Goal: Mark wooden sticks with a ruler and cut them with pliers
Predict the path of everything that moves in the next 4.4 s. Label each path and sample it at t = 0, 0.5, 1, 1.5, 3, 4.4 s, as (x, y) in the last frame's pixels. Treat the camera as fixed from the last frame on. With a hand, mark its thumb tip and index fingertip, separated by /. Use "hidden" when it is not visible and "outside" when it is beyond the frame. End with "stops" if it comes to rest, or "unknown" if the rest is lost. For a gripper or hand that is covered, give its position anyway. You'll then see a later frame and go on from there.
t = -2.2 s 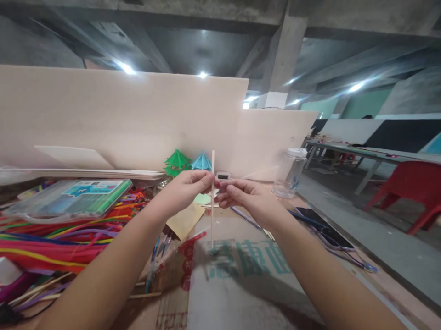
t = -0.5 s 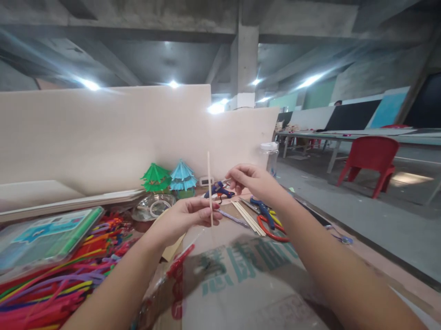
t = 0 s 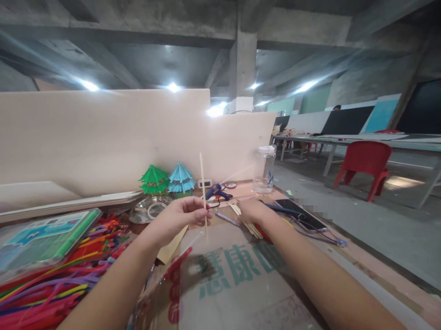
wooden stick: (204, 191) (201, 194) (198, 200) (192, 203) (194, 203) (205, 215)
wooden stick: hidden (236, 213) (219, 185) (206, 183) (202, 201) (213, 212)
left hand: (212, 214)/(208, 213) (207, 211)/(207, 213) (205, 202)/(204, 197) (202, 196)/(203, 203) (198, 196)/(204, 195) (203, 234)/(213, 228)

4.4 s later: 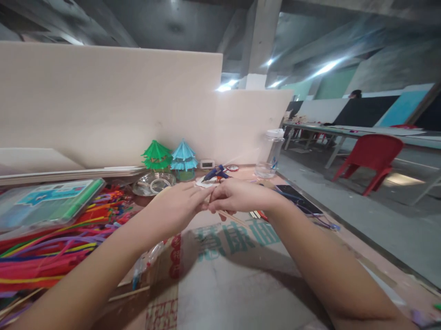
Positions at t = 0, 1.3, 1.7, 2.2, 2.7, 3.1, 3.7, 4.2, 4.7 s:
wooden stick: (205, 190) (198, 187) (192, 180) (201, 194) (196, 203) (177, 192) (180, 196) (179, 192) (184, 195)
wooden stick: (213, 187) (204, 183) (198, 177) (210, 190) (214, 201) (202, 195) (205, 204) (204, 195) (208, 199)
blue cutting pliers: hidden (258, 190) (256, 183) (247, 211) (232, 207) (218, 198) (220, 206) (231, 189) (223, 201)
left hand: (202, 207)/(212, 202) (202, 192)/(199, 203) (198, 184)/(194, 200) (212, 196)/(201, 203) (222, 204)/(206, 212) (204, 197)/(195, 208) (208, 204)/(198, 213) (206, 196)/(197, 206) (212, 204)/(198, 214)
right hand: (208, 209)/(214, 218) (257, 199)/(253, 185) (254, 191)/(251, 180) (234, 213)/(229, 203) (223, 218)/(221, 199) (216, 202)/(209, 181) (222, 205)/(211, 184) (221, 197)/(224, 180) (220, 204)/(220, 190)

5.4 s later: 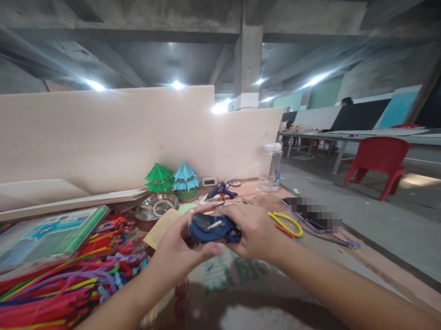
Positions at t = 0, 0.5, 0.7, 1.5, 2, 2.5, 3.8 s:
wooden stick: (185, 222) (183, 221) (182, 217) (188, 227) (188, 227) (196, 236) (181, 256)
wooden stick: (206, 223) (202, 220) (202, 212) (207, 223) (210, 218) (215, 227) (203, 244)
blue cutting pliers: (218, 229) (220, 218) (228, 206) (230, 217) (232, 212) (237, 218) (229, 235)
right hand: (216, 235)/(219, 219) (231, 219)/(224, 210) (230, 211)/(229, 203) (238, 210)/(229, 192) (244, 201)/(240, 196) (244, 203)/(243, 203) (241, 216)/(232, 208)

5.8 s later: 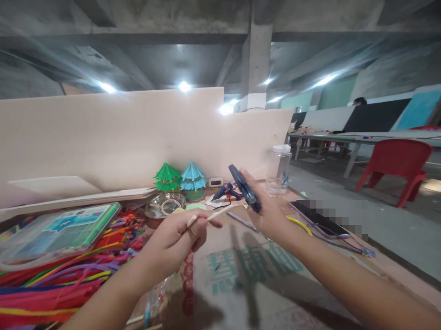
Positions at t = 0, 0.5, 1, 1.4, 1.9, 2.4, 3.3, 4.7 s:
wooden stick: (190, 223) (194, 214) (187, 202) (177, 212) (184, 230) (185, 233) (189, 239) (193, 260)
wooden stick: (212, 216) (204, 215) (202, 215) (195, 200) (205, 217) (207, 224) (211, 233) (219, 249)
blue cutting pliers: (246, 190) (240, 200) (232, 211) (231, 219) (231, 219) (235, 221) (241, 225) (247, 234)
left hand: (209, 220)/(217, 233) (211, 217)/(204, 191) (195, 210)/(201, 208) (196, 207)/(195, 229) (201, 222)/(211, 229) (204, 225)/(211, 243) (211, 235)/(206, 263) (195, 255)/(230, 263)

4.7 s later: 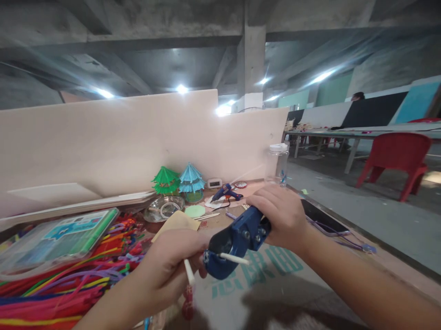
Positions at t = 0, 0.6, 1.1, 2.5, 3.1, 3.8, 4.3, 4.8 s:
wooden stick: (187, 265) (191, 271) (191, 269) (189, 211) (210, 223) (173, 221) (180, 247) (181, 248)
wooden stick: (214, 253) (222, 265) (221, 263) (190, 213) (215, 227) (196, 215) (208, 237) (209, 243)
blue cutting pliers: (242, 236) (247, 244) hidden (216, 221) (250, 189) (213, 222) (226, 229) (230, 234)
left hand: (189, 259)/(224, 266) (211, 258)/(215, 284) (207, 257)/(220, 277) (192, 210)/(192, 214) (210, 230)/(210, 215) (194, 217)/(201, 228) (188, 236)/(209, 246) (190, 240)/(205, 255)

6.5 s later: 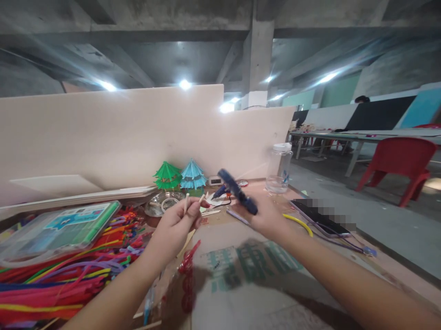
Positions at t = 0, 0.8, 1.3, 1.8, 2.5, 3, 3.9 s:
wooden stick: (186, 205) (169, 197) (168, 199) (161, 201) (162, 198) (162, 200) (139, 206)
wooden stick: (198, 204) (178, 193) (180, 193) (173, 189) (173, 187) (174, 190) (142, 207)
blue cutting pliers: (238, 192) (263, 197) stops
left hand: (205, 203)/(205, 216) (186, 189)/(191, 196) (187, 188)/(191, 195) (179, 186)/(183, 190) (185, 187)/(179, 190) (183, 188)/(179, 192) (155, 178)/(158, 184)
right hand: (230, 206)/(234, 210) (264, 203)/(267, 198) (261, 199)/(264, 194) unknown

